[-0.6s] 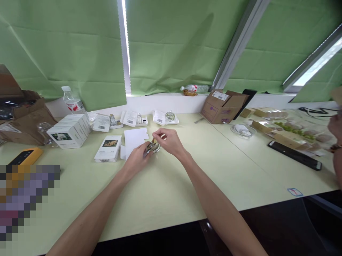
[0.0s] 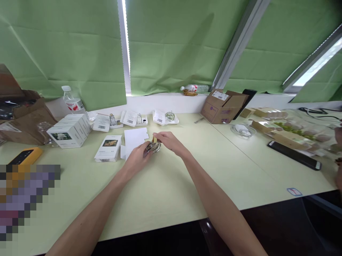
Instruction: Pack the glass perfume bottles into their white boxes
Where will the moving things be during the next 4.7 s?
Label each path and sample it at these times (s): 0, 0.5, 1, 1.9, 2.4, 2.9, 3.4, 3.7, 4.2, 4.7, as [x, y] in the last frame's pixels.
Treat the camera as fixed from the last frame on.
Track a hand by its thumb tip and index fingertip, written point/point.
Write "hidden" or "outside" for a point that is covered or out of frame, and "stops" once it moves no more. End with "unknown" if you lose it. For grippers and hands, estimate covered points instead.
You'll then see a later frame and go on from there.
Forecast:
round glass perfume bottle with gold top: [153, 146] [154, 146] [154, 146] [154, 146] [154, 146] [153, 146] [156, 144] [160, 140] [169, 136] [170, 136]
left hand: [152, 151]/[154, 146] [152, 152]/[154, 145] [152, 152]/[154, 145] [152, 152]/[154, 145] [152, 152]/[153, 145] [153, 151]/[154, 144] [152, 151]/[151, 142] [146, 147]/[145, 142] [151, 160]/[145, 149] [145, 154]/[147, 150]
right hand: [154, 135]/[160, 143] [155, 134]/[157, 144] [154, 135]/[155, 142] [154, 136]/[155, 142] [154, 136]/[157, 144] [156, 148]/[155, 146] [157, 146]/[157, 144] [160, 141]/[162, 140] [169, 135]/[170, 134] [175, 121]/[175, 119]

